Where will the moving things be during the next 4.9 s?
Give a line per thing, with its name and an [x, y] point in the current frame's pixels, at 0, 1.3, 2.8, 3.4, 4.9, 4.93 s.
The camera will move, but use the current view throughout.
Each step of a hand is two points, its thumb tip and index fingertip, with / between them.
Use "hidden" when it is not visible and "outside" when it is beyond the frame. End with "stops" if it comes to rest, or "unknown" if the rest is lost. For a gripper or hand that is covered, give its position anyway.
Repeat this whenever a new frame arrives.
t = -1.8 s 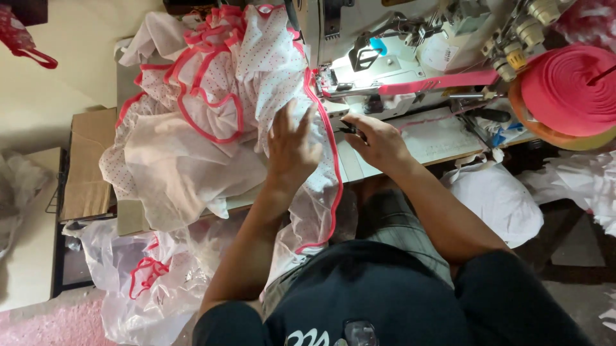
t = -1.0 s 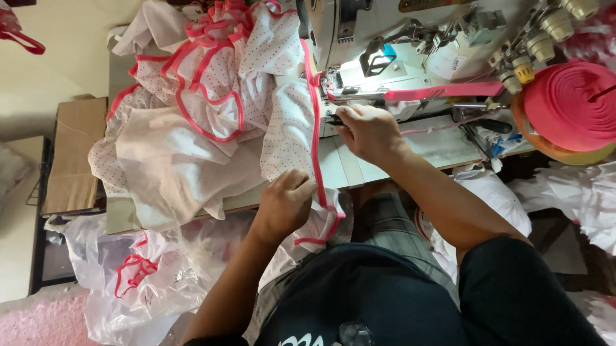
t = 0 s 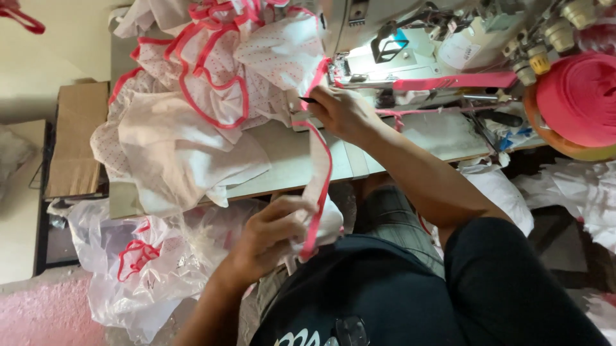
blue thread snips: [309, 100] [400, 140] stops
small dotted garment with pink trim: [316, 213] [288, 242] stops
bunch of dotted garments with pink trim: [210, 65] [207, 64] [177, 66] stops
large white dotted fabric panel: [179, 149] [179, 149] [237, 155] [284, 207] [309, 163] [309, 163]
left hand: [296, 236]/[296, 245] [216, 64]/[216, 56] [204, 180]/[207, 170] [211, 170]/[214, 158] [317, 77]/[316, 63] [314, 82]/[313, 62]
right hand: [312, 103]/[318, 106] [234, 183]/[230, 170] [265, 141]/[267, 144] [343, 116]/[343, 115] [325, 136]/[326, 135] [325, 136]/[327, 137]

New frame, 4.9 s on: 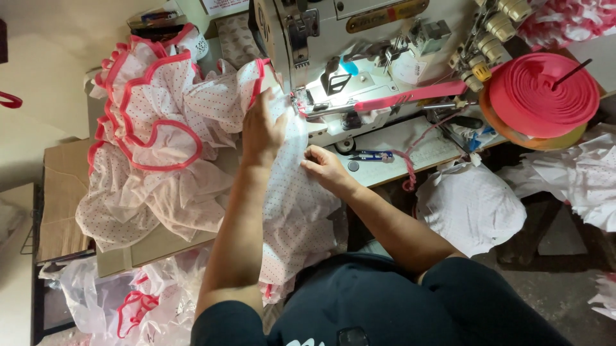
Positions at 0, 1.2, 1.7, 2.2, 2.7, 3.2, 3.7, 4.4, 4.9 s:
large white dotted fabric panel: [294, 187] [276, 155] [270, 150] [274, 146] [267, 143] [266, 138] [267, 138] [278, 145] [285, 148]
left hand: [280, 114]/[275, 97] [291, 141]/[294, 125] [294, 123]/[285, 104] [281, 100]/[272, 84] [280, 134]/[286, 133] [302, 142]/[301, 121] [302, 135]/[301, 114] [282, 187]/[281, 172] [256, 147]/[264, 150]
right hand: [301, 162]/[303, 162] [300, 144]/[302, 148] [302, 145]/[304, 153] [290, 157]/[290, 155] [300, 149]/[300, 152] [297, 149]/[298, 151] [295, 152]/[296, 155] [299, 160]/[298, 165] [317, 139]/[314, 141]

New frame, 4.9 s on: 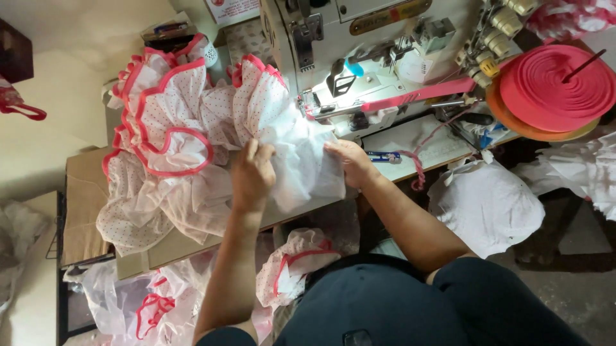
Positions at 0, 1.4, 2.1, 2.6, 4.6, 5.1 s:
bunch of dotted garments with pink trim: [168, 123] [168, 123] [168, 123] [168, 123] [198, 144] [128, 230]
large white dotted fabric panel: [294, 154] [257, 113] [259, 133] stops
crumpled white fabric piece: [193, 207] [193, 207] [163, 224] [171, 222] hidden [178, 211]
small white cloth piece: hidden hidden [477, 191] [473, 191] [544, 242] [478, 213]
left hand: [265, 154]/[274, 157] [295, 108]/[271, 90] [144, 241]/[132, 235] [158, 243]/[134, 231] [167, 149]/[177, 141] [105, 233]/[96, 240]
right hand: [325, 144]/[322, 147] [507, 156]/[507, 160] [465, 175]/[474, 162] [485, 157]/[476, 159] [561, 247]/[557, 238] [494, 236]/[493, 230]

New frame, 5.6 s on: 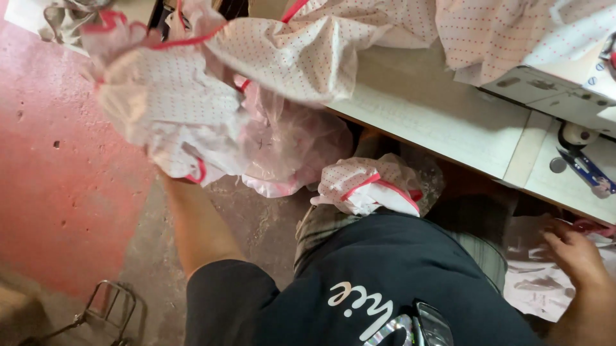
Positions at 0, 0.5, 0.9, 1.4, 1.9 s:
bunch of dotted garments with pink trim: [178, 101] [234, 107] [244, 112] [254, 119] [256, 119]
translucent plastic bag: [284, 144] [284, 144] [264, 134] [267, 130] [266, 122]
left hand: [185, 108]/[194, 106] [229, 133]/[226, 129] [236, 139]/[239, 137] [245, 139]/[238, 137] [231, 155]/[232, 153]
right hand: [545, 232]/[545, 224] [445, 187]/[438, 187] [285, 148]/[301, 131] [307, 117]/[313, 119] [307, 106]/[309, 104]

